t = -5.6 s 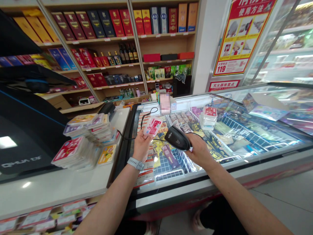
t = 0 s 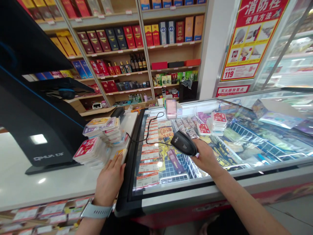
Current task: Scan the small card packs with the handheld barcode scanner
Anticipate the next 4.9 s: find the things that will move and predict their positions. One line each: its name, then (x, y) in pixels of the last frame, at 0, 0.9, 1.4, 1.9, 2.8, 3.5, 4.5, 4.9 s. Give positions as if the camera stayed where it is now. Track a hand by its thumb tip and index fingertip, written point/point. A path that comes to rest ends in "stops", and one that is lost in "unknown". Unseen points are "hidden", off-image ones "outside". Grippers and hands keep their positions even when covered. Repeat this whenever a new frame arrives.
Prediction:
yellow card pack: (120, 155) (146, 145) (148, 143) (153, 138) (151, 134) stops
left hand: (124, 164)/(123, 154) (145, 151)/(143, 143) (149, 142)/(148, 138) (153, 141)/(152, 133) (155, 140)/(150, 133) stops

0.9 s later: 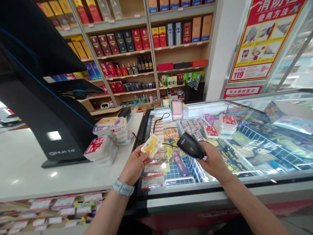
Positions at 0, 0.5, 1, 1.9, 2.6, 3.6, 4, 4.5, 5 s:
yellow card pack: (152, 146) (155, 144) (159, 139) (157, 135) stops
left hand: (151, 152)/(149, 144) (155, 143)/(154, 139) (159, 142)/(157, 134) (161, 141)/(156, 134) stops

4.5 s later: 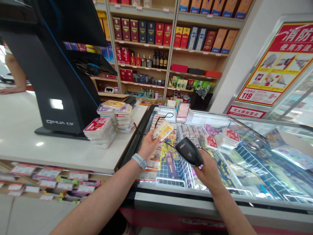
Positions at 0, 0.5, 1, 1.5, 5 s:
yellow card pack: (163, 131) (163, 131) (164, 131) (164, 130) (214, 140)
left hand: (163, 138)/(159, 130) (163, 138)/(160, 131) (162, 138)/(160, 131) (163, 138)/(160, 131) (192, 144)/(195, 137)

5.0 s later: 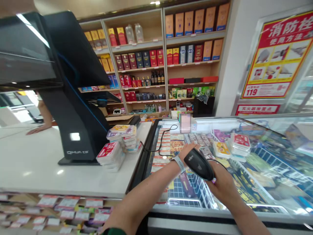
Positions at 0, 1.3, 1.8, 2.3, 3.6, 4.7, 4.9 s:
yellow card pack: (120, 128) hidden (156, 136) (165, 140) (167, 145) (171, 145) (170, 145)
left hand: (200, 155)/(202, 147) (126, 133)/(129, 131) (150, 135)/(153, 135) (163, 146)/(161, 145) (167, 151)/(162, 142) (169, 152)/(165, 145) (169, 152)/(164, 146)

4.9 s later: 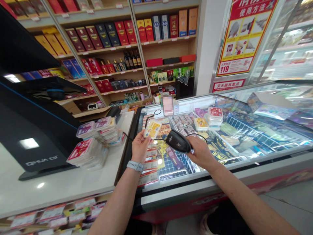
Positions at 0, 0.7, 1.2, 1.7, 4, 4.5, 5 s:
yellow card pack: (153, 129) (153, 129) (153, 129) (153, 129) hidden hidden (202, 121)
right hand: (185, 149)/(182, 141) (185, 149)/(182, 141) (185, 149)/(182, 141) (186, 149)/(182, 142) (189, 146)/(187, 137) stops

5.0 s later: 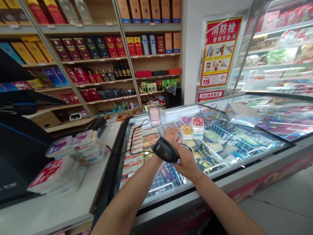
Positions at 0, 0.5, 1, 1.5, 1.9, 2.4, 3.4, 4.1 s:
red card pack: (48, 172) (48, 172) (48, 172) (60, 168) (70, 165) (117, 159) (131, 150) (131, 147)
left hand: (180, 137)/(180, 130) (153, 152)/(155, 139) (89, 168)/(79, 152) (63, 179)/(63, 163) (73, 177)/(74, 161) (111, 163)/(113, 158) (135, 155)/(132, 150) (135, 153)/(132, 149)

